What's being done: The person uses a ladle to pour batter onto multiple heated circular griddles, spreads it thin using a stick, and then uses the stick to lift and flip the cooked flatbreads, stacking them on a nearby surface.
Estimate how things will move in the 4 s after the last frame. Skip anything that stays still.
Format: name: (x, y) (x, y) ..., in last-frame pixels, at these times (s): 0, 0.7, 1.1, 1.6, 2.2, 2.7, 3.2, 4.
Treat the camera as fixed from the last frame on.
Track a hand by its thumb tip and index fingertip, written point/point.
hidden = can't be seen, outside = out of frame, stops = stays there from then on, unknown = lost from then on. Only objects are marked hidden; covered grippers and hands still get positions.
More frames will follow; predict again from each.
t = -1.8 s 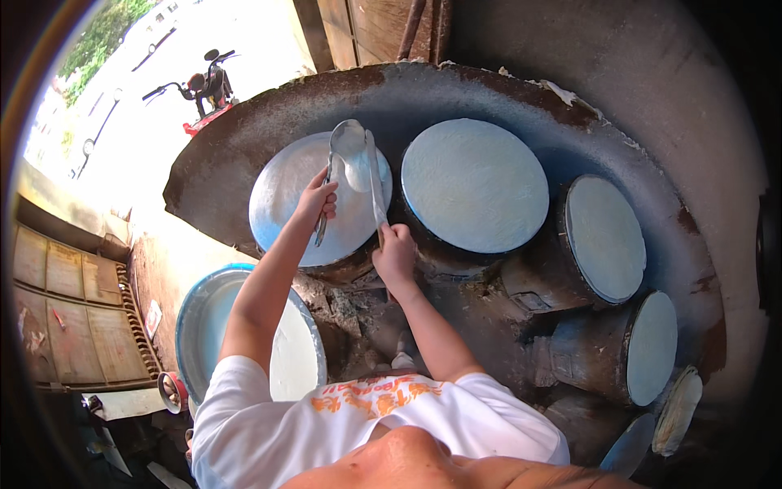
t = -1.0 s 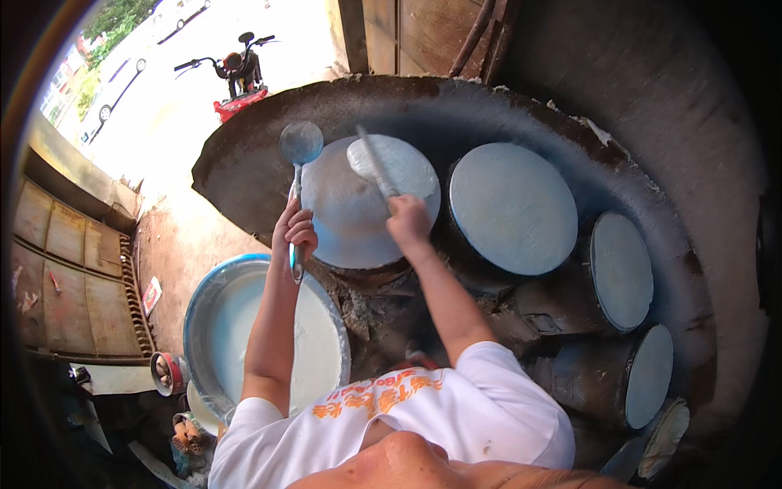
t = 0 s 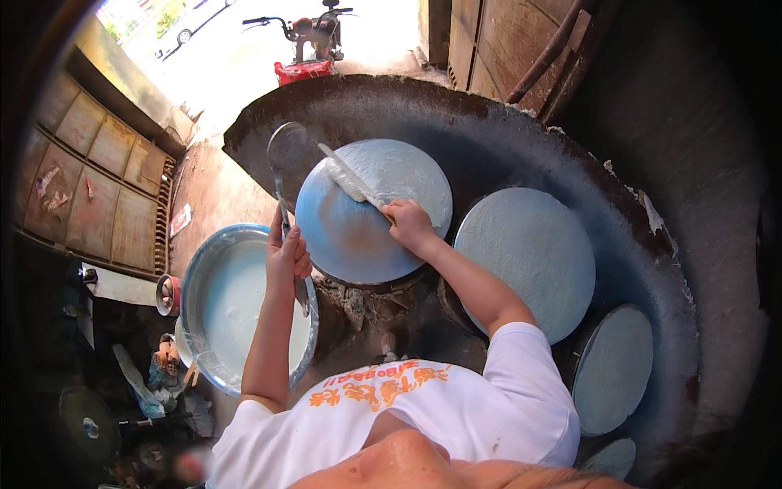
metal ladle: (281, 196) (268, 209) (261, 204) (215, 226) (162, 289) (198, 288) (295, 239) (296, 210)
long flat wooden stick: (357, 183) (347, 178) (348, 223) (383, 274) (346, 290) (390, 287) (428, 261) (381, 248)
left hand: (296, 230)/(282, 207) (284, 241)/(271, 220) (256, 247)/(261, 250) (213, 280)/(218, 304) (183, 334)/(169, 290) (217, 339)/(205, 296) (299, 304)/(291, 256) (285, 235)/(300, 221)
right hand: (395, 222)/(383, 214) (396, 205)/(384, 197) (409, 239)/(391, 228) (431, 317)/(422, 305) (339, 313)/(346, 304) (389, 322)/(394, 307) (433, 299)/(429, 288) (394, 310)/(399, 298)

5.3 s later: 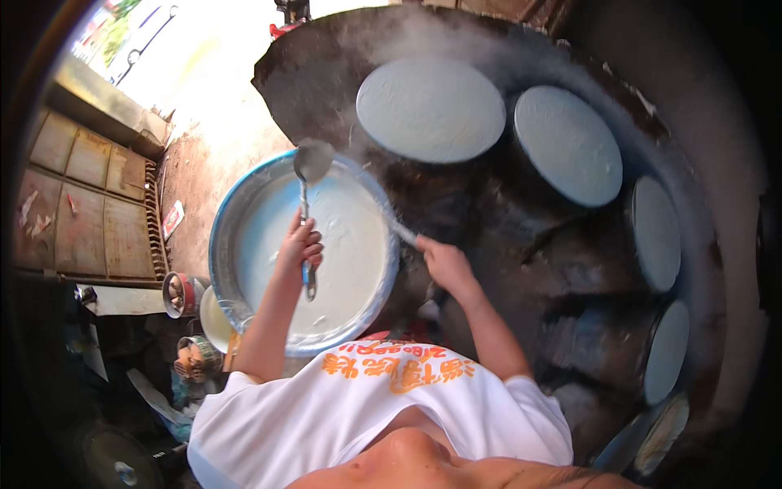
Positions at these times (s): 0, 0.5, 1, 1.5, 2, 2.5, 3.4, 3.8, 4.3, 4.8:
metal ladle: (304, 202) (357, 246) (226, 196) (279, 235) (441, 327) outside outside outside outside outside
long flat wooden stick: (404, 233) (377, 270) (334, 265) (337, 269) (461, 369) outside outside outside outside outside
left hand: (310, 222)/(311, 211) (367, 247)/(365, 244) (221, 206)/(214, 250) (265, 238)/(251, 266) (422, 327)/(419, 333) outside outside outside outside outside
right hand: (426, 253)/(418, 241) (398, 297)/(398, 287) (369, 310)/(350, 283) (367, 324)/(358, 305) (439, 425)/(443, 409) outside outside outside outside outside

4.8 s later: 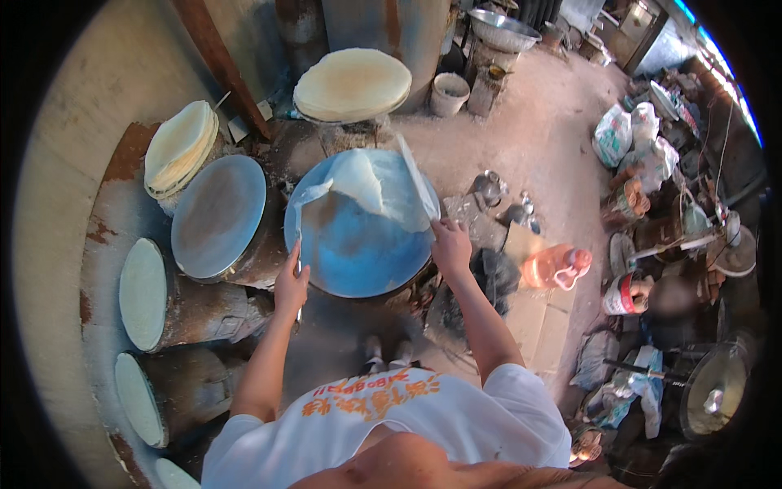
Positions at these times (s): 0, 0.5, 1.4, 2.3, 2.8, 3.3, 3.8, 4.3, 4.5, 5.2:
metal ladle: (298, 238) (300, 250) (305, 284) (274, 293) (199, 298) (196, 295) (261, 261) (316, 237) (340, 224) (332, 275)
long flat wooden stick: (419, 186) (398, 177) (341, 209) (386, 279) (321, 290) (354, 309) (329, 306) (409, 266) (404, 256) (360, 275)
left hand: (307, 270)/(297, 243) (309, 291)/(298, 264) (309, 335)/(301, 308) (281, 346)/(270, 313) (200, 315)/(195, 323) (207, 348)/(199, 304) (268, 317)/(261, 274) (314, 287)/(314, 245) (336, 249)/(341, 222) (339, 279)/(327, 293)
right hand: (426, 235)/(420, 222) (426, 226)/(416, 215) (405, 227)/(391, 217) (411, 320)/(404, 311) (314, 313)/(322, 304) (348, 342)/(355, 328) (387, 325)/(386, 313) (420, 300)/(424, 280) (420, 305)/(424, 289) (358, 323)/(365, 308)

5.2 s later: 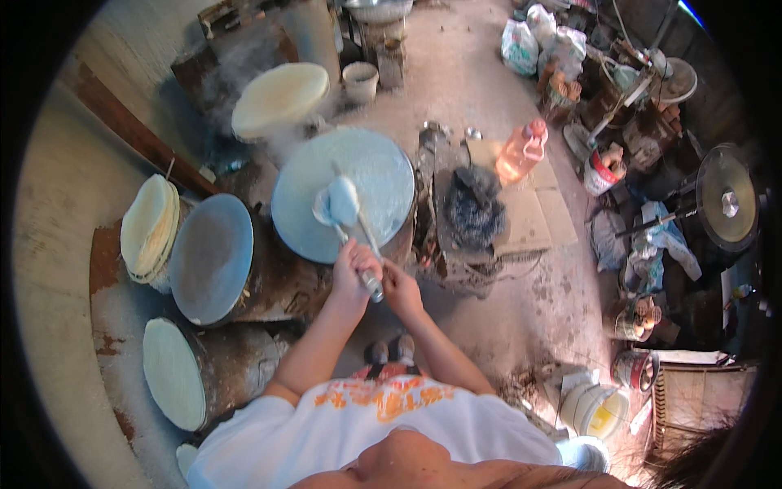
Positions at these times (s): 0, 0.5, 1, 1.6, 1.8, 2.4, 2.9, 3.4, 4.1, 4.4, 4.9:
metal ladle: (342, 232) (212, 242) (211, 231) (186, 245) (183, 265) (168, 295) (181, 323) (213, 322) (239, 326) (234, 333) (191, 320)
long flat wooden stick: (365, 232) (360, 213) (248, 225) (216, 230) (225, 233) (214, 234) (208, 266) (207, 272) (225, 266) (225, 270) (216, 249)
left hand: (350, 233)/(345, 250) (210, 245)/(208, 265) (210, 243)/(210, 235) (196, 258)/(189, 244) (191, 271)/(183, 259) (181, 304)/(172, 294) (200, 328)/(184, 323) (238, 337)/(220, 331) (268, 351)/(249, 342) (264, 357)/(242, 346) (206, 321)/(195, 321)
right hand: (386, 276)/(385, 260) (380, 270)/(384, 255) (268, 269)/(263, 250) (249, 260)/(239, 250) (254, 269)/(246, 257) (244, 244)/(235, 240) (239, 247)/(228, 248) (242, 238)/(232, 239) (248, 218)/(240, 225) (252, 220)/(243, 228) (264, 227)/(250, 229)

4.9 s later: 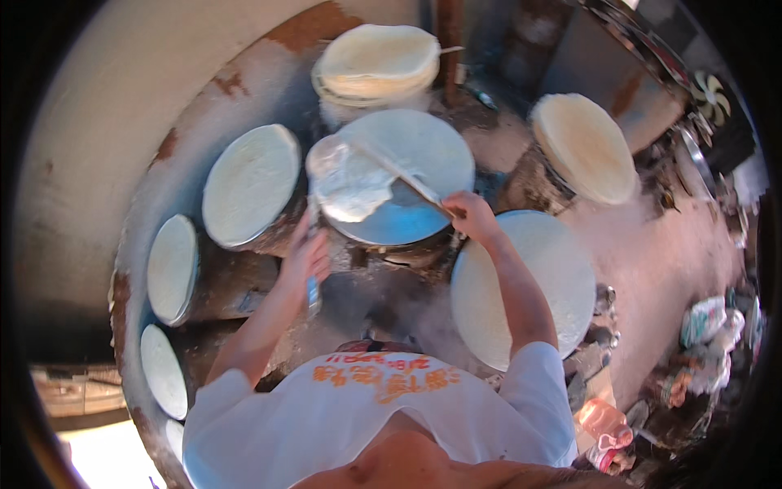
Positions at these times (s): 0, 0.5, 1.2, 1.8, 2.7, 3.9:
metal ladle: (314, 214) (206, 205) (191, 212) (300, 189) (352, 163) (238, 301)
long flat wooden stick: (406, 178) (306, 207) (356, 266) (413, 276) (424, 226) (412, 216)
left hand: (325, 240)/(317, 214) (225, 257)/(212, 215) (209, 268)/(202, 230) (302, 247)/(297, 204) (344, 176)/(354, 164) (249, 358)/(255, 378)
right hand: (459, 224)/(449, 210) (312, 235)/(317, 228) (356, 294)/(361, 284) (426, 293)/(424, 286) (440, 265)/(443, 253) (437, 274)/(435, 257)

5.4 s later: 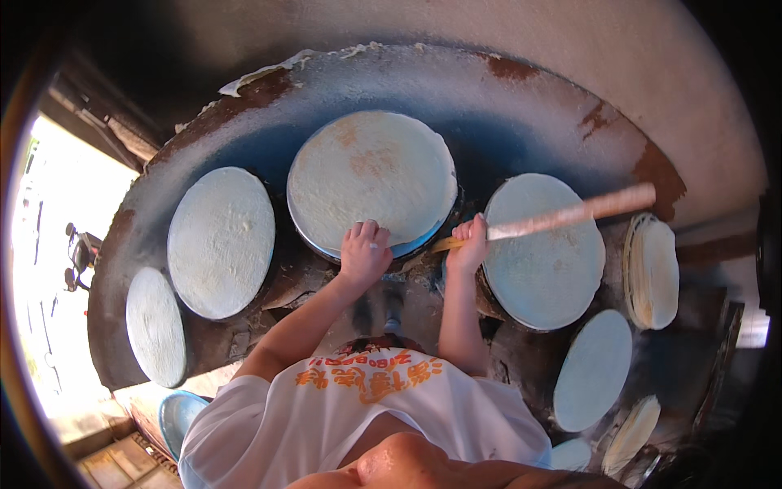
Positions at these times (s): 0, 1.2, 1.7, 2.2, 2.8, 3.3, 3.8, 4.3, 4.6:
long flat wooden stick: (544, 221) (339, 162) (472, 125) (390, 158) (467, 135) (497, 149) (593, 190) (618, 236) (640, 258)
round flatbread with browned spots: (371, 181) (352, 150) (367, 182) (367, 182) (365, 133) (385, 123) (485, 209) (535, 244) (557, 243)
left hand: (382, 247)/(385, 235) (341, 197)/(336, 196) (401, 261)/(403, 264) (337, 267)/(340, 246) (302, 151)/(292, 149) (348, 149)/(344, 144) (424, 273)/(428, 269) (503, 306)/(513, 299) (524, 289)/(528, 286)
right hand: (480, 214)/(477, 236) (401, 147)/(393, 144) (472, 205)/(475, 203) (431, 238)/(434, 236) (472, 223)/(474, 223) (480, 178)/(468, 192) (550, 241)/(557, 244) (584, 279)/(590, 283) (605, 296)/(606, 307)

